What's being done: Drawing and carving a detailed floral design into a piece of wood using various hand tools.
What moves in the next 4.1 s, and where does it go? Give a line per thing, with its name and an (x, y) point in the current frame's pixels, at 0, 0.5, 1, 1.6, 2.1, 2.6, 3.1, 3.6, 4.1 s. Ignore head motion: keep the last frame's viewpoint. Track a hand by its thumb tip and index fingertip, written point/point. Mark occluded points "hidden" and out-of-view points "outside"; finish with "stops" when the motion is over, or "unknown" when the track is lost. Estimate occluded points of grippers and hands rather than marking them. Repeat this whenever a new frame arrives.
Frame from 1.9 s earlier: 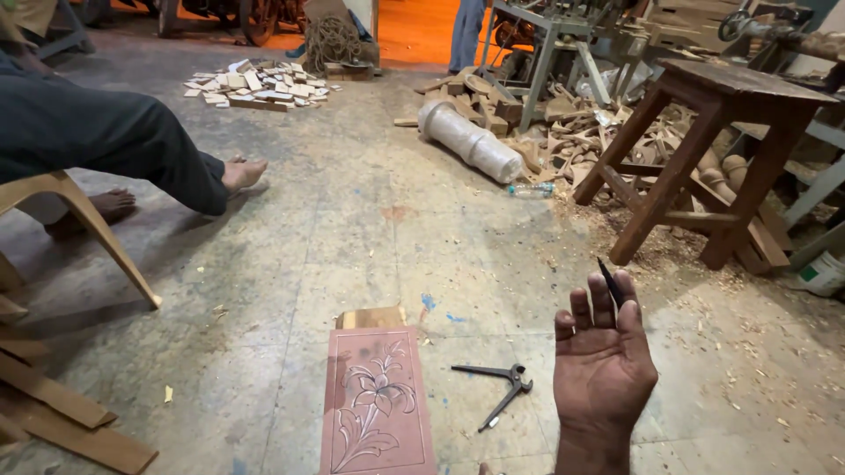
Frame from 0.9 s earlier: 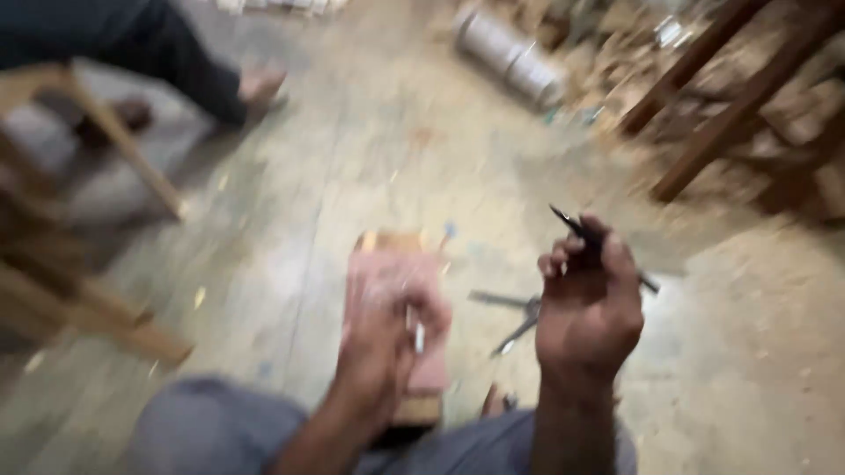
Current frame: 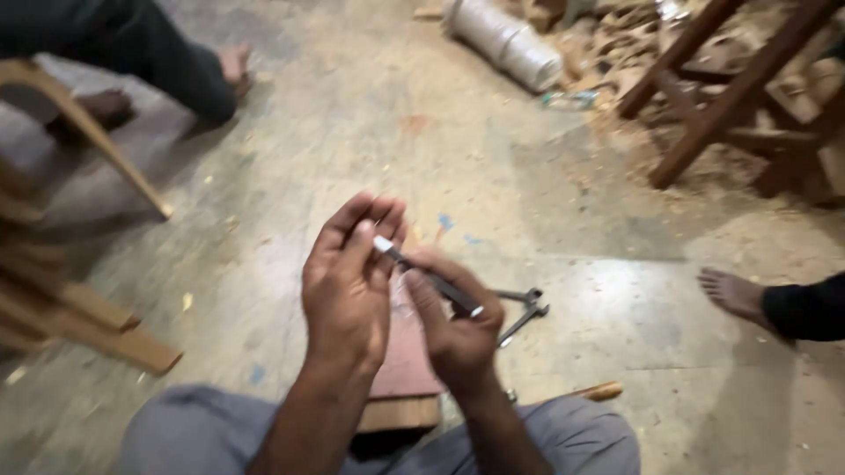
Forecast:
black marker pen: (436, 281) (436, 276) (564, 219) (528, 288) (537, 278) (540, 277) (519, 300) stops
white pen cap: (383, 245) (389, 252) (544, 235) (528, 323) (529, 307) (530, 305) (515, 324) stops
metal pincers: (520, 307) (520, 307) (520, 307) (520, 307) (519, 301) (496, 276) (488, 297) stops
wooden-handled hammer: (581, 395) (581, 395) (581, 395) (581, 395) (581, 395) (581, 395) (581, 395) (556, 375) (543, 368)
left hand: (364, 228)/(366, 203) (371, 233)/(372, 207) (490, 368)/(497, 359) (501, 357)/(501, 335) (499, 324)/(488, 280) (477, 303)/(472, 290) (496, 323)/(495, 314) (552, 384)/(545, 378) (569, 413)/(559, 414)
right hand: (414, 278)/(415, 258) (406, 268)/(408, 254) (565, 202)/(564, 216) (513, 292)/(528, 305) (522, 274)/(533, 291) (524, 277)/(534, 287) (532, 263)/(543, 278) (526, 266)/(533, 279) (523, 273)/(529, 283)

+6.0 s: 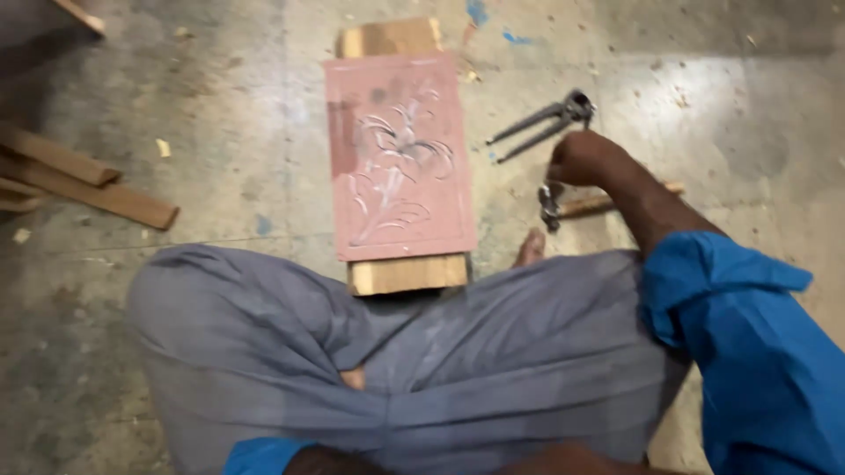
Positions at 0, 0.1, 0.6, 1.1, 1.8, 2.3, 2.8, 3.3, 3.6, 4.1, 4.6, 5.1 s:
black marker pen: (586, 125) (586, 125) (586, 125) (586, 125) (575, 183) (544, 125) (402, 117) (370, 160) (427, 131) (455, 89) (440, 82) (439, 83)
white pen cap: (573, 166) (573, 166) (573, 166) (577, 187) (583, 215) (542, 175) (363, 181) (336, 199) hidden hidden hidden hidden
right hand: (551, 175)/(554, 172) (556, 183)/(559, 179) (604, 147)/(609, 143) (568, 194)/(578, 183) (578, 202)/(594, 201) (544, 160)/(543, 148) (427, 152)/(425, 161) (383, 195)/(383, 207) (473, 136)/(463, 143) (443, 93)/(431, 81) (430, 102)/(427, 98) (429, 103)/(426, 100)

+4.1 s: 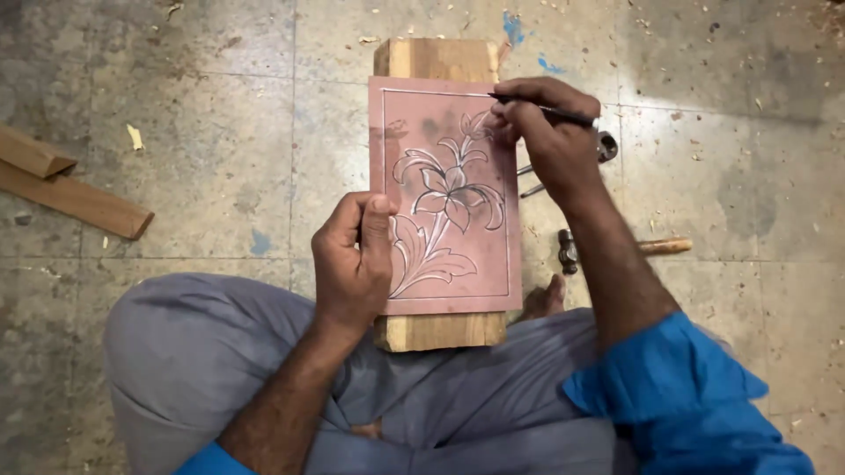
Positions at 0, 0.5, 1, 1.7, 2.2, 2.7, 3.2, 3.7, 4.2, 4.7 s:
black marker pen: (544, 110) (520, 94) (519, 94) (521, 97) (521, 98) (557, 81) (806, 118) outside (585, 182) (498, 152)
white pen cap: hidden hidden hidden hidden hidden hidden hidden hidden (225, 330) (215, 252)
left hand: (384, 200)/(394, 214) (390, 197)/(399, 209) (393, 198)/(403, 209) (393, 201)/(403, 209) (394, 200)/(403, 210) (391, 201)/(400, 211) (354, 206)/(372, 216) (357, 220)/(371, 229) (200, 306)/(230, 312) (190, 235)/(220, 242)
right hand: (517, 106)/(505, 90) (493, 110)/(488, 105) (492, 112)/(487, 107) (495, 113)/(490, 115) (495, 114)/(492, 114) (530, 96)/(522, 92) (760, 80)/(746, 106) (794, 120)/(799, 133) (551, 153)/(553, 152) (488, 147)/(488, 140)

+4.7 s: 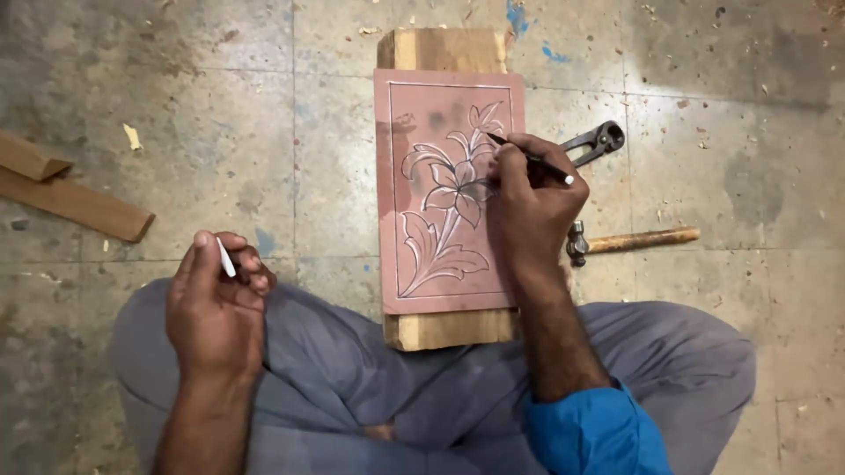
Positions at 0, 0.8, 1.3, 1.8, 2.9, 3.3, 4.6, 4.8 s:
black marker pen: (531, 158) (530, 156) (537, 155) (537, 152) (588, 158) (701, 184) (516, 110) (518, 109)
left hand: (198, 240)/(230, 247) (210, 234)/(245, 243) (210, 231)/(245, 243) (211, 231)/(246, 243) (211, 235)/(243, 244) (223, 248)/(252, 257) (237, 241)/(265, 253) (236, 239)/(265, 252)
right hand: (508, 148)/(508, 141) (509, 147)/(509, 137) (516, 145)/(516, 136) (518, 141)/(517, 132) (574, 145)/(572, 136) (689, 165)/(682, 162) (489, 109)/(484, 108) (492, 108)/(487, 110)

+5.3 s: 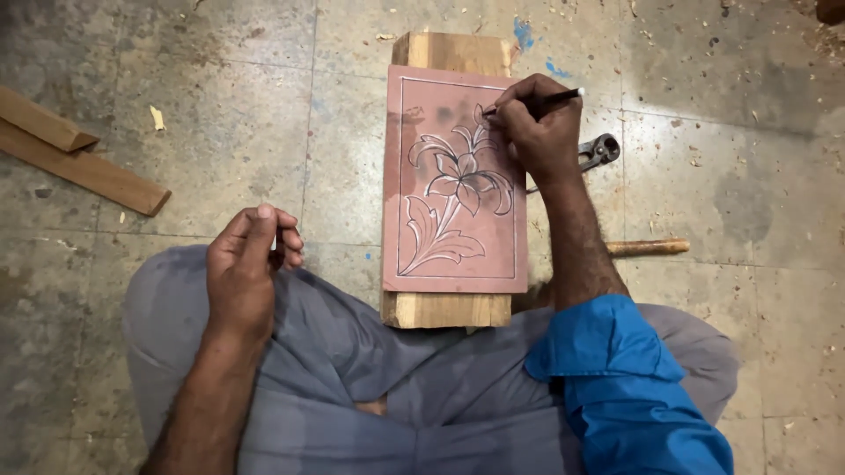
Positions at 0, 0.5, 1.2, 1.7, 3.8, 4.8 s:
black marker pen: (535, 103) (738, 137) (498, 326) (482, 328) hidden outside
white pen cap: (275, 243) (325, 281) (400, 337) (413, 345) hidden outside
left hand: (266, 209)/(290, 224) (304, 242)/(318, 244) (404, 346)/(415, 324) (413, 355)/(424, 334) outside (612, 465)/(631, 423)
right hand: (510, 102)/(505, 103) (686, 123)/(687, 126) (476, 334)/(472, 325) (462, 336)/(452, 326) outside outside

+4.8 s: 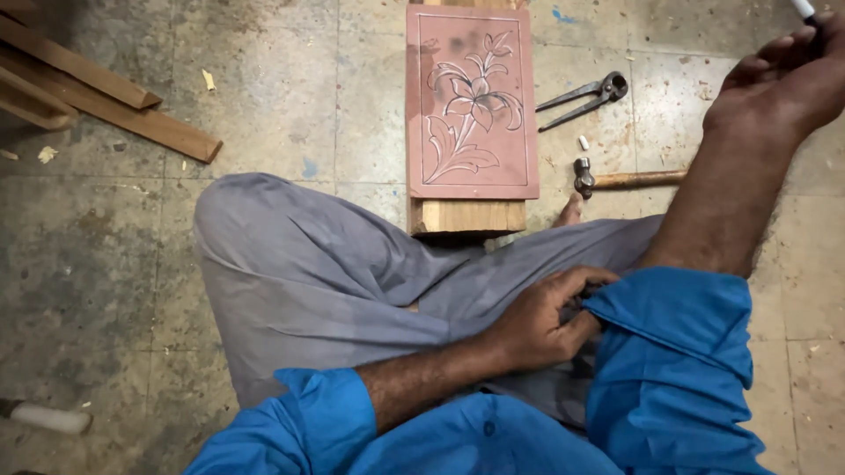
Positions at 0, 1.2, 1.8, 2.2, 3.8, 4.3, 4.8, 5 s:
black marker pen: (819, 29) (532, 145) (528, 137) (626, 74) (479, 106) stops
white pen cap: (803, 8) (473, 158) (473, 146) hidden (384, 109) stops
left hand: (598, 318)/(614, 281) (454, 160)/(443, 134) (467, 154)/(467, 154) (395, 112)/(408, 129) (380, 112)/(399, 130) stops
right hand: outside/(822, 30) (510, 155)/(500, 147) (541, 126)/(533, 129) (623, 66)/(606, 63) (453, 114)/(450, 107) (454, 116)/(451, 111) stops

